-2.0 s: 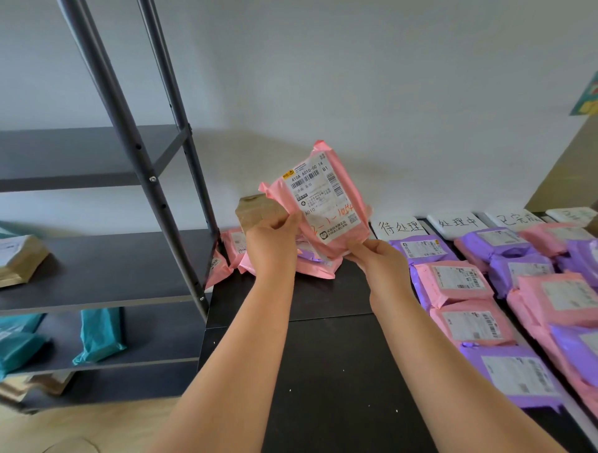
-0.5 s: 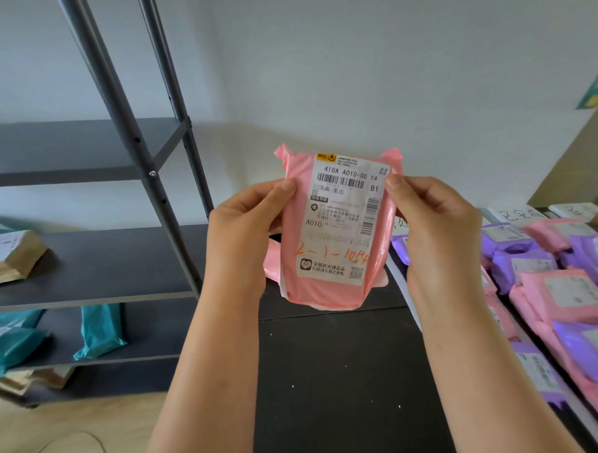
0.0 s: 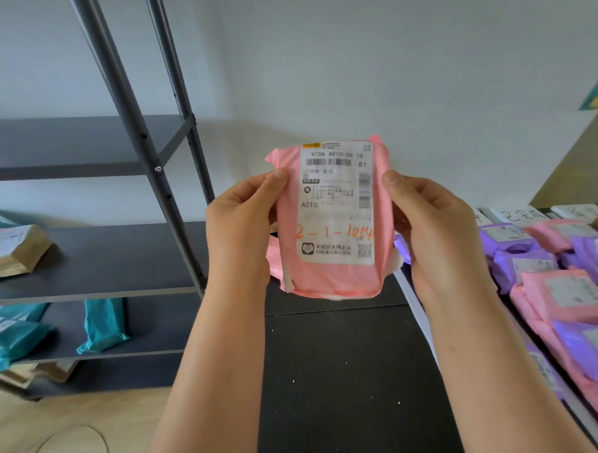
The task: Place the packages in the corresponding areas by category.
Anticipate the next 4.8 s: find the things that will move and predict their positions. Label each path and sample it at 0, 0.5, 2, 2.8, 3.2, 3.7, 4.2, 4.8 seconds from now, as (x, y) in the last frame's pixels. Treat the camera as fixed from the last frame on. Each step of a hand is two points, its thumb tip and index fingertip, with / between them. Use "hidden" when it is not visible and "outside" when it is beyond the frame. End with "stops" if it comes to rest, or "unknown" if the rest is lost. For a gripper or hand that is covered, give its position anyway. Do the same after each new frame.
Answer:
pink mailer with orange writing on its label: (332, 219) (339, 212) (421, 329) outside outside outside outside outside
left hand: (284, 174)/(291, 180) (286, 186)/(294, 193) (372, 296)/(375, 295) outside outside outside outside outside
right hand: (387, 177)/(380, 187) (384, 203)/(379, 206) (468, 320)/(472, 300) outside outside outside outside outside

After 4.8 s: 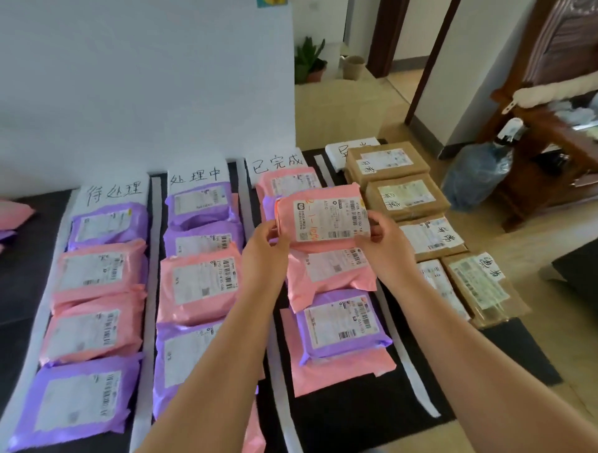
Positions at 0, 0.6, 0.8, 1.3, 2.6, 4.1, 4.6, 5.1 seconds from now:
pink mailer with orange writing on its label: (323, 219) (304, 220) (303, 222) (307, 216) (304, 212) stops
left hand: (283, 230)/(279, 222) (279, 218)/(280, 223) (283, 233)/(278, 227) (292, 244)/(277, 216) outside outside outside outside
right hand: (356, 233)/(361, 211) (337, 222)/(335, 208) (336, 224)/(335, 209) (332, 240)/(334, 220) outside outside outside outside

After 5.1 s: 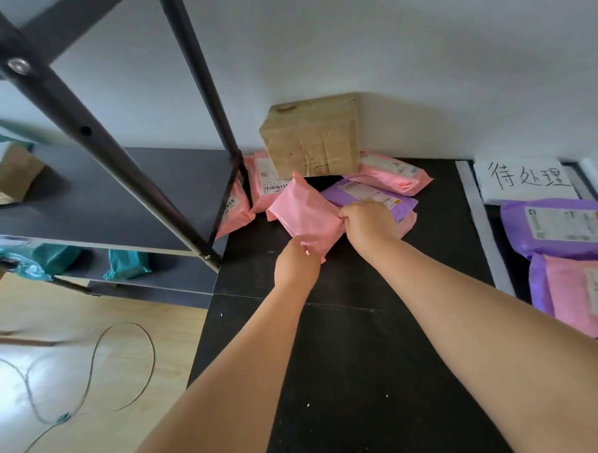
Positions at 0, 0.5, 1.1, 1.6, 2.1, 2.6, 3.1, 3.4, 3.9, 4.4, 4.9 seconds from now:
pink mailer labeled 770 L02 936: (306, 215) (326, 236) (347, 286) (427, 365) outside hidden hidden hidden hidden hidden hidden
left hand: (312, 251)/(308, 239) (307, 257)/(294, 229) (302, 312)/(299, 279) unknown
right hand: (354, 221)/(341, 215) (360, 212)/(354, 217) (433, 264)/(410, 272) unknown

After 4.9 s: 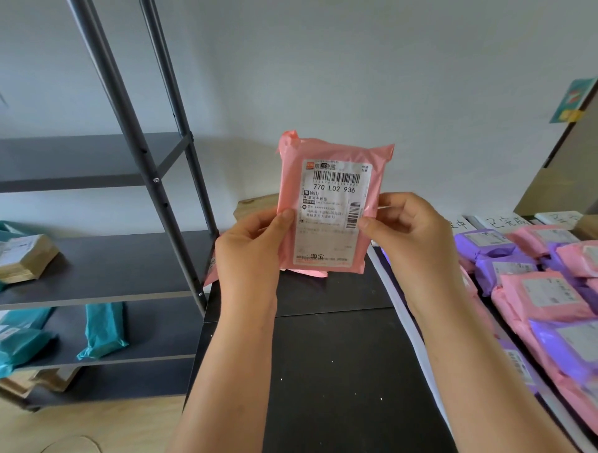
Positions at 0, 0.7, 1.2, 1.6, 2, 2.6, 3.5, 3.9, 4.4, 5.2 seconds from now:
pink mailer labeled 770 L02 936: (330, 205) (332, 246) (347, 226) (402, 281) outside outside outside outside outside outside
left hand: (286, 211)/(290, 209) (299, 215)/(308, 205) (300, 230)/(296, 219) (353, 272)/(351, 260) (528, 341)/(506, 325) outside outside outside outside outside
right hand: (362, 216)/(369, 206) (374, 214)/(367, 211) (417, 220)/(407, 224) (470, 299)/(463, 297) outside outside outside outside outside outside

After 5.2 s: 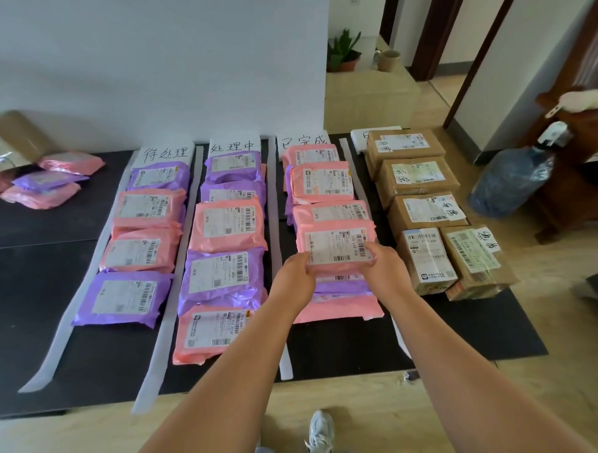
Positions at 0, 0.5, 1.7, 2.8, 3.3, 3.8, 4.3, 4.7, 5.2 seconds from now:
pink mailer labeled 770 L02 936: (337, 247) (339, 249) (316, 270) hidden hidden hidden hidden hidden hidden
left hand: (307, 267)/(308, 249) (307, 270)/(309, 252) (168, 284)/(164, 252) outside outside outside outside outside outside
right hand: (363, 260)/(367, 240) (364, 262)/(365, 242) (217, 264)/(224, 237) outside outside outside outside outside outside

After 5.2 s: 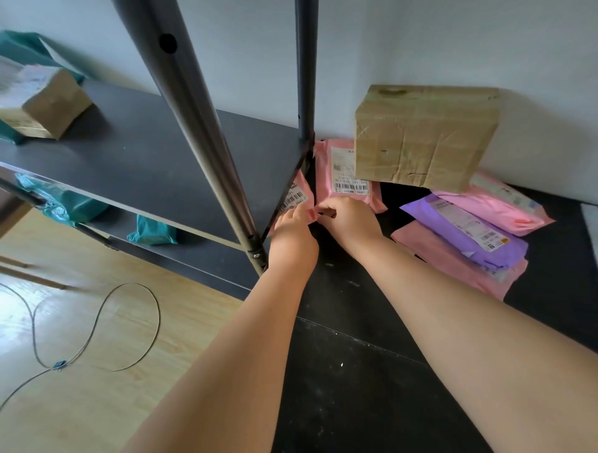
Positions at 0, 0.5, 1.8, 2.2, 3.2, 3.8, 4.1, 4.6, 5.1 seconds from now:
flat pink mailer labeled 105-100: (297, 200) (296, 207) (402, 299) (470, 370) outside hidden hidden hidden hidden
left hand: (295, 237)/(302, 199) (293, 238)/(302, 199) (408, 291)/(408, 291) (490, 361)/(477, 386) unknown
right hand: (318, 213)/(313, 212) (323, 213)/(319, 220) (506, 259)/(471, 254) outside/(586, 264) unknown

